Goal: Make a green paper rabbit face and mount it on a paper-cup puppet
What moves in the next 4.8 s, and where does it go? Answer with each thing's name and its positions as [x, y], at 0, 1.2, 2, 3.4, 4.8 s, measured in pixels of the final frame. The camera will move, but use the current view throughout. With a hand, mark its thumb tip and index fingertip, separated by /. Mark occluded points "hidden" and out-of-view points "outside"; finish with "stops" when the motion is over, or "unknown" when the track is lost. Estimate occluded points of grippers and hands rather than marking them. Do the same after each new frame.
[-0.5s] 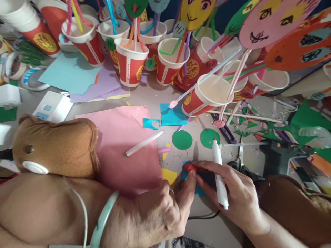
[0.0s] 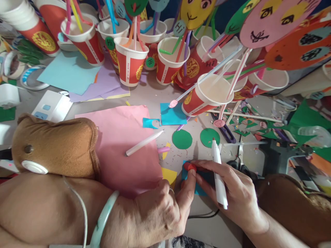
white marker pen: [220, 175] [219, 174] [221, 174] [259, 159] [193, 147]
left hand: [177, 198]/[190, 185] [179, 199]/[189, 184] [181, 201]/[188, 184] [181, 205]/[179, 192] [182, 206]/[177, 198]
right hand: [198, 170]/[196, 165] [196, 171]/[196, 164] [196, 172]/[196, 164] [228, 155]/[213, 153] [181, 154]/[186, 157]

